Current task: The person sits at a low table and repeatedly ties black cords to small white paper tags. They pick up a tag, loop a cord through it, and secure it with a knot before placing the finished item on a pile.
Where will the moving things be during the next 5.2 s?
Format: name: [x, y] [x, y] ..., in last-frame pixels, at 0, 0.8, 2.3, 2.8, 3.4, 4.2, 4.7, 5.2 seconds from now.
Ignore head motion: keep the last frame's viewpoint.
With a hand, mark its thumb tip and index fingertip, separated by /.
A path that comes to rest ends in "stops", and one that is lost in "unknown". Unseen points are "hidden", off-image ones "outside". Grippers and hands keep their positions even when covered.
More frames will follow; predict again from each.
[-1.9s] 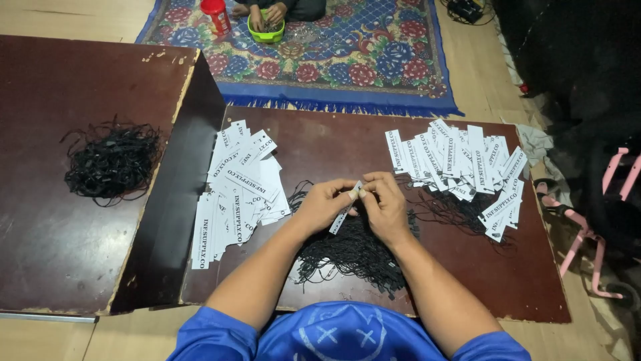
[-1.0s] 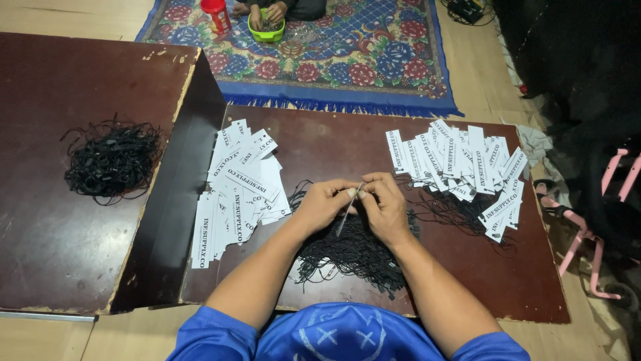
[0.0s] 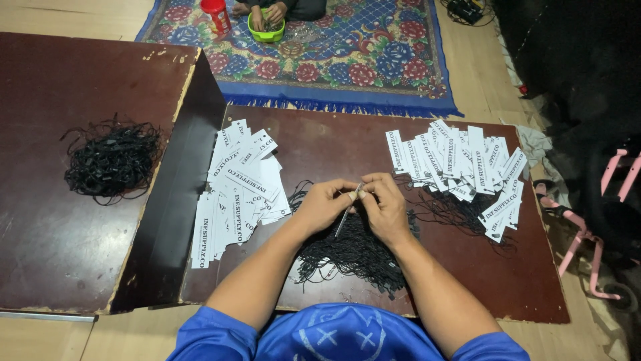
left hand: [354, 196]/[361, 187] [351, 191]/[359, 188] [349, 193]/[349, 197] stops
right hand: [362, 190]/[362, 195] [359, 192]/[361, 197] [354, 197]/[355, 199] [354, 197]/[355, 199] [353, 198]/[354, 201] [354, 198]/[354, 202] [353, 201]/[356, 193] [351, 201]/[348, 189]

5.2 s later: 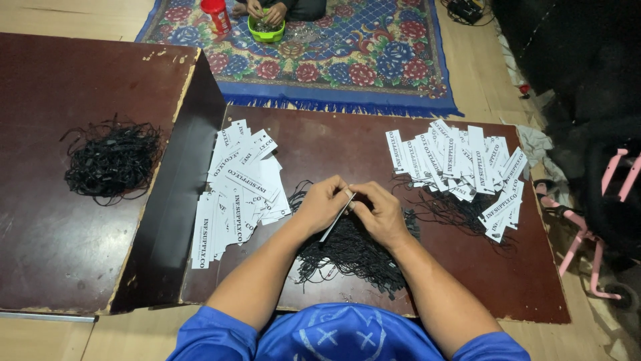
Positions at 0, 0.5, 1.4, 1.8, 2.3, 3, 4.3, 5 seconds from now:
white paper tag: [337, 218] [335, 218] [328, 207] [337, 187] [350, 175] [347, 176] [380, 152] [454, 136]
black cord: hidden hidden [341, 187] [325, 180] [344, 190] [360, 199] [386, 189] [449, 179]
left hand: [349, 191]/[349, 198] [348, 191]/[348, 197] [331, 172]/[332, 177] [309, 158]/[308, 164] [327, 169]/[326, 172] [363, 201]/[357, 173] [350, 193]/[352, 194] [358, 211]/[366, 205]
right hand: [350, 201]/[348, 189] [352, 201]/[353, 192] [355, 199]/[357, 203] [357, 195]/[360, 202] [368, 188]/[369, 193] [366, 191]/[367, 195] [393, 175]/[395, 174] [464, 166]/[467, 158]

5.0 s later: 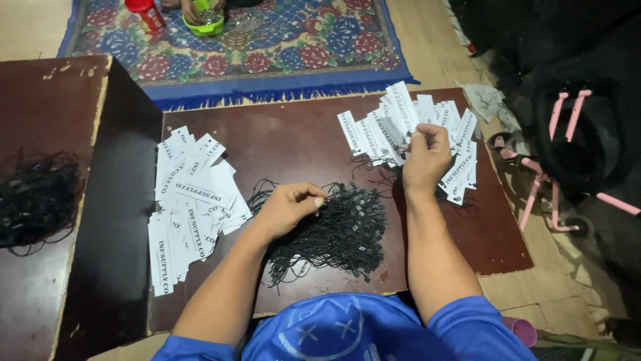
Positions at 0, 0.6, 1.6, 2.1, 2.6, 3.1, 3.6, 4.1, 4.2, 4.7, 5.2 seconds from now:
white paper tag: [403, 108] [446, 124] stops
black cord: hidden hidden hidden hidden [347, 186] [350, 184] [330, 189] [326, 180] [325, 181] [323, 186] [320, 190]
left hand: [320, 202]/[327, 194] [304, 183]/[311, 176] [299, 181]/[303, 177] [321, 202]/[323, 183] [319, 204]/[321, 189] [320, 203]/[323, 188] [332, 209]/[330, 177] [313, 186]/[317, 187] [310, 184]/[314, 186] [311, 188]/[316, 188] [316, 190]/[318, 189]
right hand: [417, 137]/[419, 129] [434, 148]/[431, 144] [341, 187]/[350, 185] [349, 181]/[351, 179] [354, 186]/[353, 178] [361, 183]/[352, 172] [333, 189]/[331, 174] [343, 175]/[340, 165] [341, 179]/[335, 171] [335, 184]/[328, 177] [325, 187]/[319, 189]

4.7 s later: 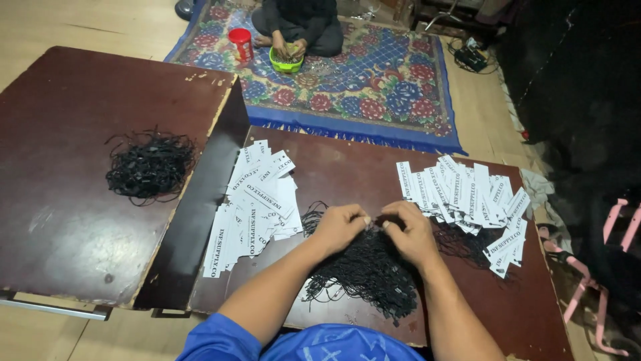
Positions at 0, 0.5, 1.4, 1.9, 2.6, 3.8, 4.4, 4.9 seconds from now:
black cord: [376, 221] [372, 224] [369, 203] [363, 203] [367, 221] stops
left hand: [365, 220]/[368, 221] [370, 222]/[371, 222] [345, 198]/[345, 201] [343, 190]/[338, 202] [366, 219]/[363, 228] [287, 185]/[290, 181] [269, 208]/[269, 198] [274, 209]/[269, 200]
right hand: [386, 223]/[382, 214] [377, 222]/[370, 223] [394, 210]/[387, 210] [384, 215]/[379, 208] [367, 225]/[364, 222] [371, 219]/[369, 221] stops

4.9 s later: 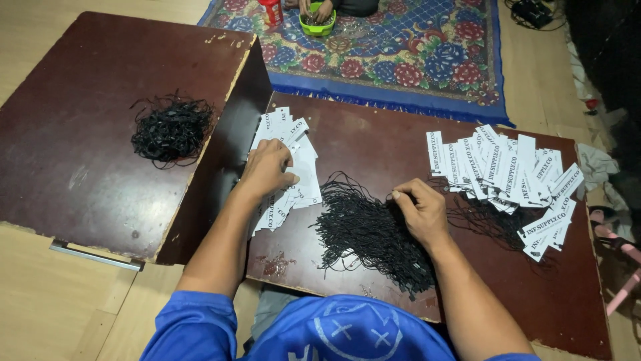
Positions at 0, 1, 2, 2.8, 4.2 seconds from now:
white paper tag: hidden [342, 164] [380, 200] [377, 196] [378, 203]
left hand: [294, 178]/[289, 169] [342, 157]/[343, 141] [387, 196]/[393, 175] [384, 190]/[391, 173] [389, 196]/[396, 180]

